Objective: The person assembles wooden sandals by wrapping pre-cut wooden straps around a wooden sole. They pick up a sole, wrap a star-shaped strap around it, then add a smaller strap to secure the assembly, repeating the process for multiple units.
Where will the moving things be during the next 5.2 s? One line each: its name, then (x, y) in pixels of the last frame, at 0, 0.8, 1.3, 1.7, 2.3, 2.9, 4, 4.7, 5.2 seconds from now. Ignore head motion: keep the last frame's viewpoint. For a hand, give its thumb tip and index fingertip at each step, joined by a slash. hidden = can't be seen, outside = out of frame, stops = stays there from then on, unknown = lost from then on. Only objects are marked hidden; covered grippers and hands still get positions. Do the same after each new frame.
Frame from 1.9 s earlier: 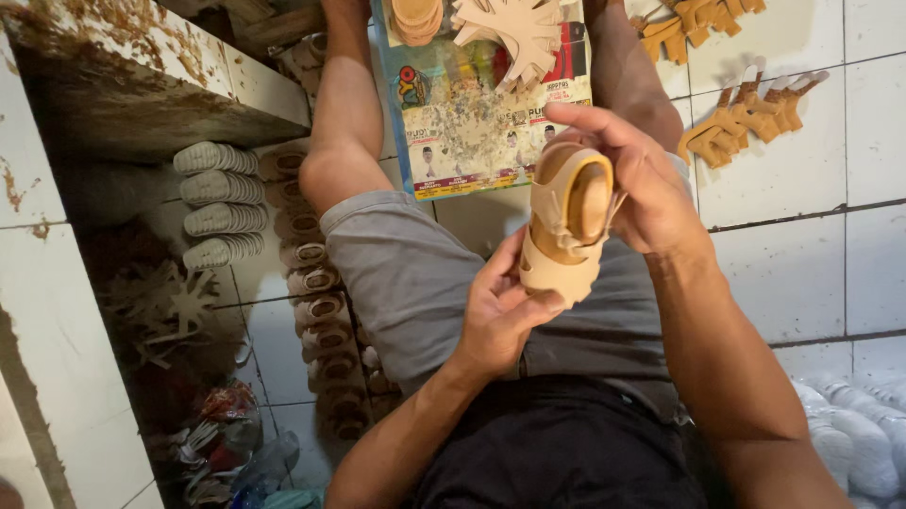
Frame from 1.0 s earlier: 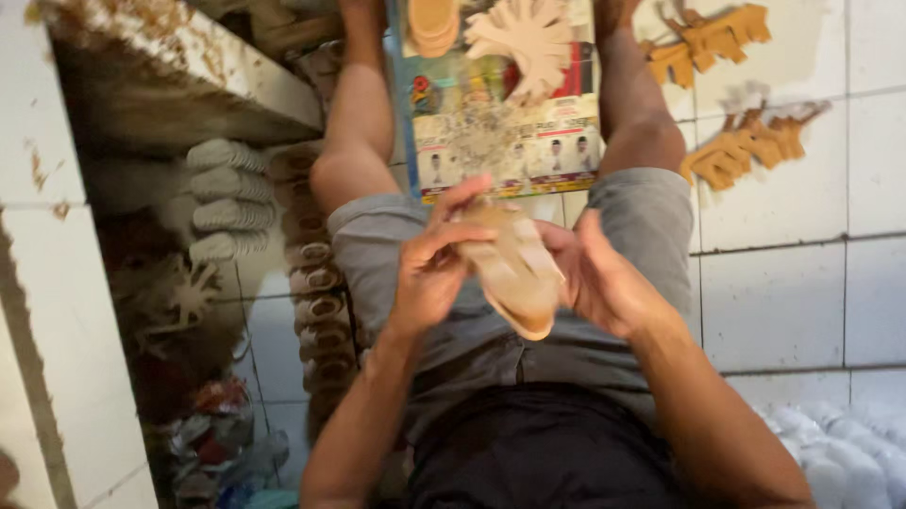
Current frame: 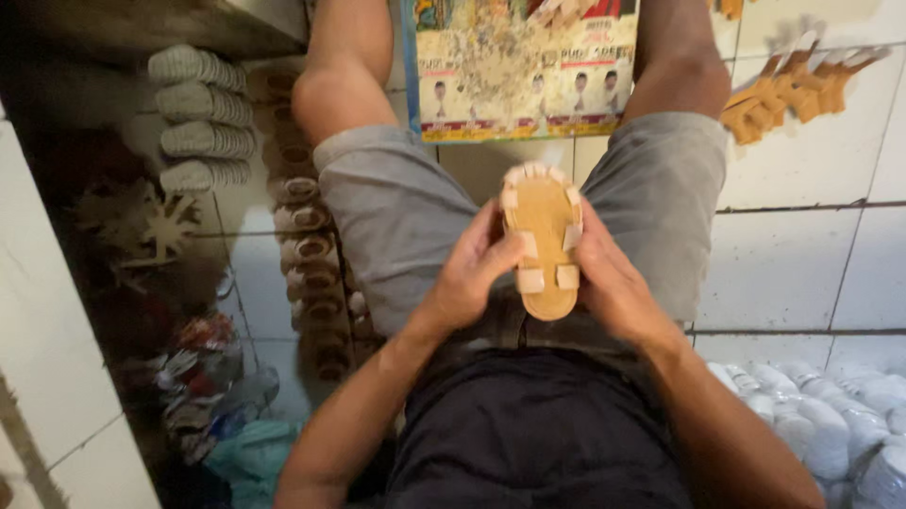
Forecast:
small beige strapped sandal on a last: (542, 240) (538, 285) (544, 299) (536, 317) (279, 295) (285, 433) hidden (322, 467) (322, 467)
left hand: (518, 243)/(531, 200) (527, 275)/(544, 252) (544, 270)/(550, 266) (499, 253)/(534, 247) (288, 313)/(279, 239) (268, 428)/(278, 408) (203, 229)/(218, 228) outside outside
right hand: (585, 239)/(560, 198) (569, 268)/(555, 238) (564, 266)/(554, 254) (591, 274)/(567, 238) (457, 216)/(454, 197) (496, 157)/(500, 145) (470, 185)/(479, 165) unknown

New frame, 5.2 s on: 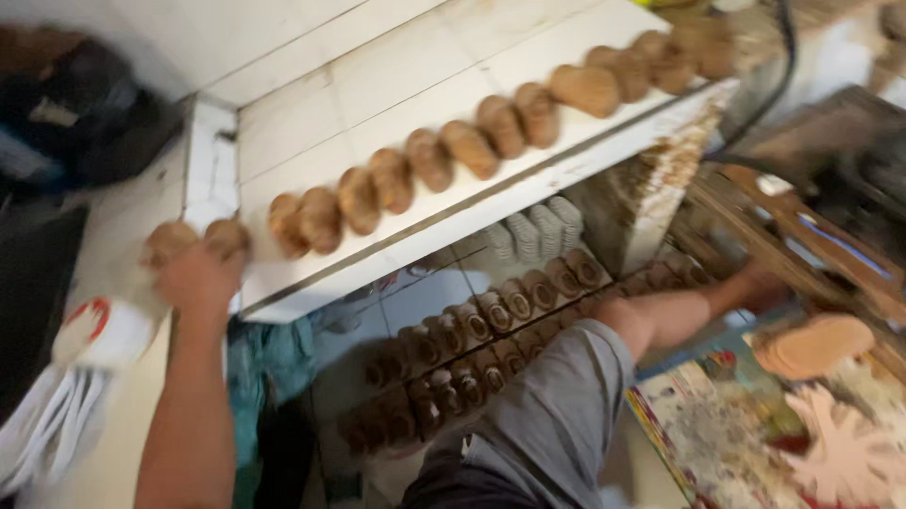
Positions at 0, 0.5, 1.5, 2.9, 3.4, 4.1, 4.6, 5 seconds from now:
wooden shoe last: (171, 246) (363, 340) outside (774, 483) outside outside outside (726, 485)
wooden shoe last: (226, 242) (387, 302) (720, 426) stops
tan oval insole: (821, 344) (821, 344) (861, 352) (795, 467) (818, 504) outside outside (754, 508)
left hand: (242, 257)/(216, 241) (520, 270)/(521, 244) (898, 364)/outside (726, 499)/(746, 449) outside/(785, 464) outside/(736, 471) outside/(723, 476) outside/(741, 428)
right hand: (686, 450)/(689, 442) (695, 482)/(703, 455) outside outside outside outside outside outside

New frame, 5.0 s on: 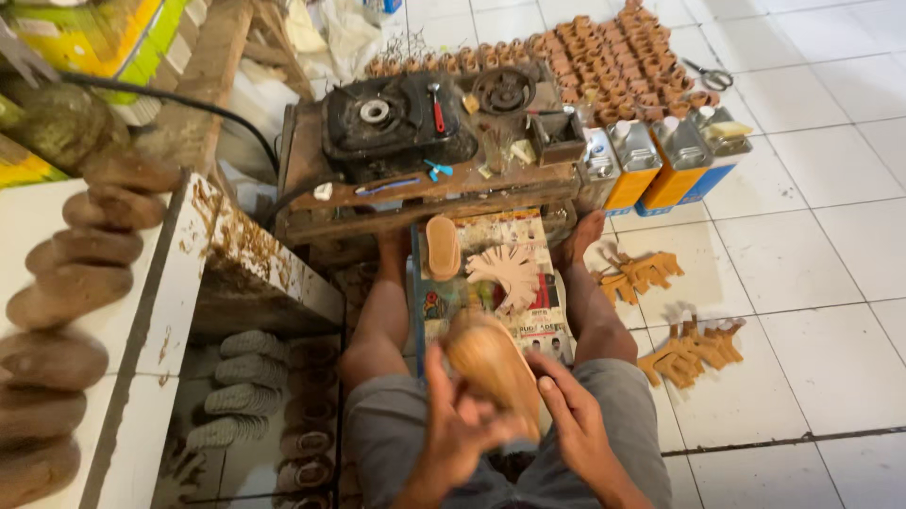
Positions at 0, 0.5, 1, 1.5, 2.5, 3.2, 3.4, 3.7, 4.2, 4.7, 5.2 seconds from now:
wooden shoe last: (494, 372) (534, 353) (504, 363) (486, 391) (527, 282) (569, 351) (566, 354) (534, 342) (536, 440) (536, 478) outside
tan oval insole: (517, 355) (524, 304) hidden hidden hidden (559, 298) (553, 301) hidden hidden hidden hidden
beige star-shaped strap piece: (507, 273) (507, 273) (507, 273) (504, 275) (613, 318) (637, 359) (635, 362) (608, 351) (518, 416) (537, 469) outside
left hand: (515, 426)/(458, 339) (562, 419)/(496, 309) (518, 401)/(468, 331) (492, 400)/(462, 359) (544, 301)/(501, 255) (595, 414)/(531, 301) (594, 416)/(530, 304) (552, 377)/(498, 303) (558, 479)/(557, 439) outside/(528, 408) outside/(514, 480)
right hand: (546, 391)/(536, 359) (544, 401)/(581, 362) (528, 426)/(548, 374) (500, 282)/(509, 266) (608, 319)/(599, 300) (568, 398)/(612, 367) (567, 400)/(611, 367) (584, 394)/(603, 359) (544, 417)/(557, 386) (546, 457)/(544, 401) outside/(527, 507)

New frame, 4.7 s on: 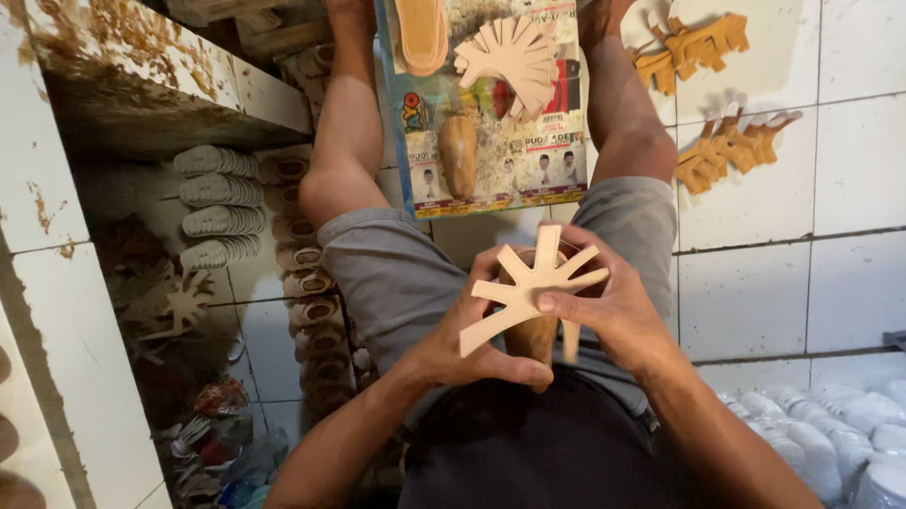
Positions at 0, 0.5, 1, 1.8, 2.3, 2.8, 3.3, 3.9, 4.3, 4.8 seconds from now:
wooden shoe last: (531, 322) (518, 394) (507, 420) (515, 441) (512, 442) (512, 445) (512, 455) (510, 456) (491, 461) (478, 461)
tan oval insole: hidden hidden hidden hidden hidden (520, 368) (518, 376) (519, 375) (476, 382) (485, 387)
beige star-shaped strap piece: (531, 290) (509, 353) (493, 372) (491, 381) (486, 378) (481, 381) (481, 394) (486, 405) (490, 415) (507, 427)
left hand: (542, 379)/(528, 249) (526, 452)/(506, 321) (519, 479)/(495, 350) (497, 415)/(495, 377) (498, 415)/(496, 372) (498, 422)/(494, 380) (495, 433)/(490, 385) (490, 437)/(480, 386) (468, 443)/(454, 388) (454, 437)/(440, 382)
right hand: (544, 303)/(548, 234) (523, 369)/(519, 340) (508, 399)/(507, 366) (523, 412)/(518, 378) (518, 409)/(515, 376) (516, 421)/(517, 392) (521, 438)/(509, 356) (526, 435)/(513, 373) (524, 421)/(520, 420) (544, 458)/(534, 462)

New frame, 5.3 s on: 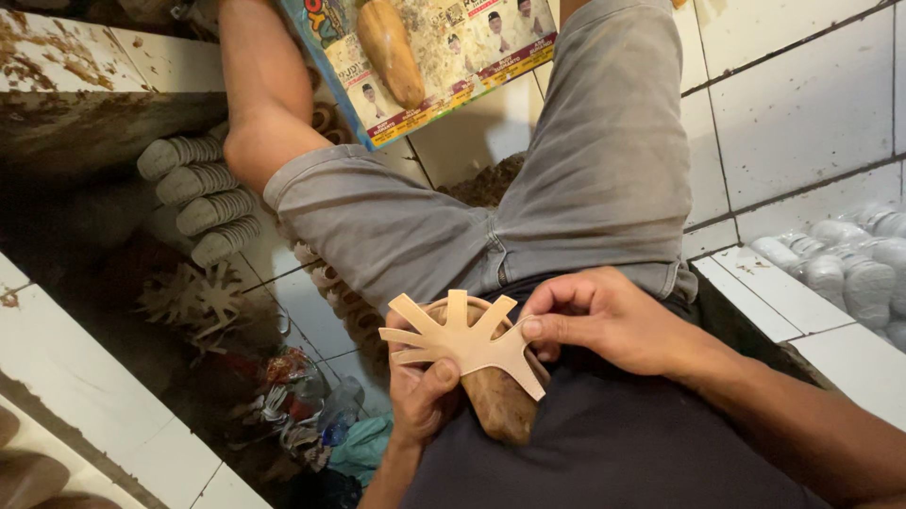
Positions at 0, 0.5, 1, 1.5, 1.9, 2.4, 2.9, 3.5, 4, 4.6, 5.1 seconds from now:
wooden shoe last: (488, 380) (490, 389) (483, 407) (522, 374) (539, 378) (568, 356) (514, 351) (590, 366) (595, 451) (515, 372) (518, 380)
tan oval insole: (477, 304) (476, 312) (468, 348) (520, 278) (537, 276) (557, 273) (569, 288) (583, 306) (599, 426) (487, 304) (482, 317)
beige star-shaped strap piece: (467, 346) (464, 354) (464, 390) (510, 319) (543, 326) (581, 305) (506, 311) (620, 326) (570, 457) (515, 332) (514, 349)
left hand: (450, 366)/(431, 307) (447, 376)/(426, 317) (451, 411)/(417, 344) (501, 360)/(489, 297) (517, 362)/(507, 306) (513, 313)/(528, 309) (475, 324)/(492, 288) (541, 328)/(557, 320) (563, 429)/(596, 390) (504, 354)/(483, 295) (509, 359)/(490, 312)
right hand: (532, 324)/(527, 337) (522, 330)/(511, 343) (505, 371)/(421, 311) (524, 337)/(502, 266) (563, 344)/(534, 304) (600, 316)/(564, 276) (529, 318)/(503, 277) (656, 332)/(609, 295) (627, 466)/(609, 435) (532, 364)/(496, 249) (494, 293)/(512, 282)

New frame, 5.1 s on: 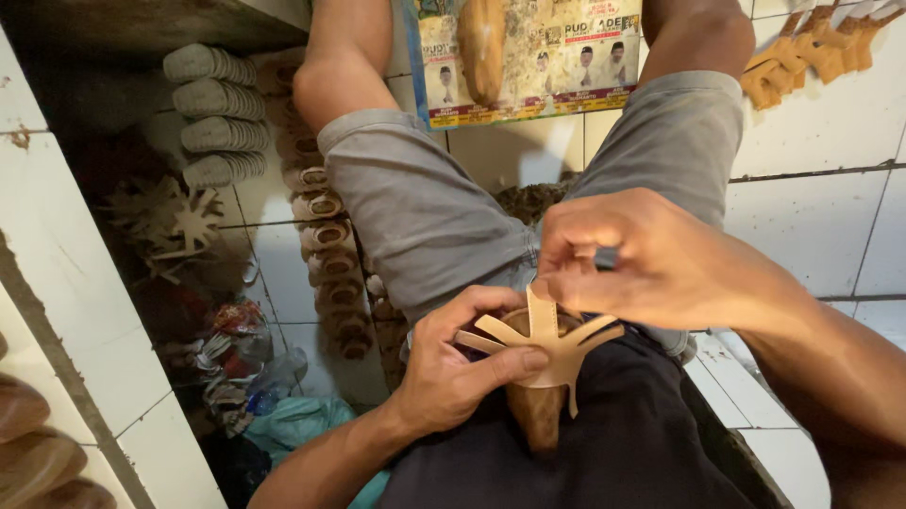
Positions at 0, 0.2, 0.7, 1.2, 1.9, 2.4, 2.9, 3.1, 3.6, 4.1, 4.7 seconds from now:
wooden shoe last: (538, 385) (540, 392) (542, 397) (541, 398) (542, 415) (535, 392) (505, 392) (507, 395) (511, 404) (521, 384) (534, 405)
tan oval insole: (520, 315) (568, 323) (575, 340) (575, 338) (556, 382) (538, 341) (496, 328) (499, 334) (520, 362) (529, 317) hidden
beige star-shaped strap piece: (548, 353) (556, 364) (558, 377) (556, 374) (557, 424) (545, 375) (499, 372) (501, 379) (508, 397) (520, 361) (542, 404)
left hand: (535, 363)/(527, 313) (542, 374)/(533, 324) (541, 388)/(531, 332) (541, 390)/(529, 339) (545, 451)/(531, 391) (531, 398)/(520, 329) (477, 376)/(471, 325) (481, 384)/(478, 330) (499, 405)/(494, 338) (510, 370)/(507, 314) (528, 430)/(526, 342)
right hand: (553, 294)/(567, 289) (544, 296)/(563, 308) (558, 306)/(551, 301) (575, 346)/(561, 312) (591, 428)/(571, 384) (624, 356)/(552, 317) (545, 330)/(535, 325) (542, 335)/(535, 340) (537, 344)/(458, 275) (564, 311)/(555, 308) (570, 364)/(490, 274)

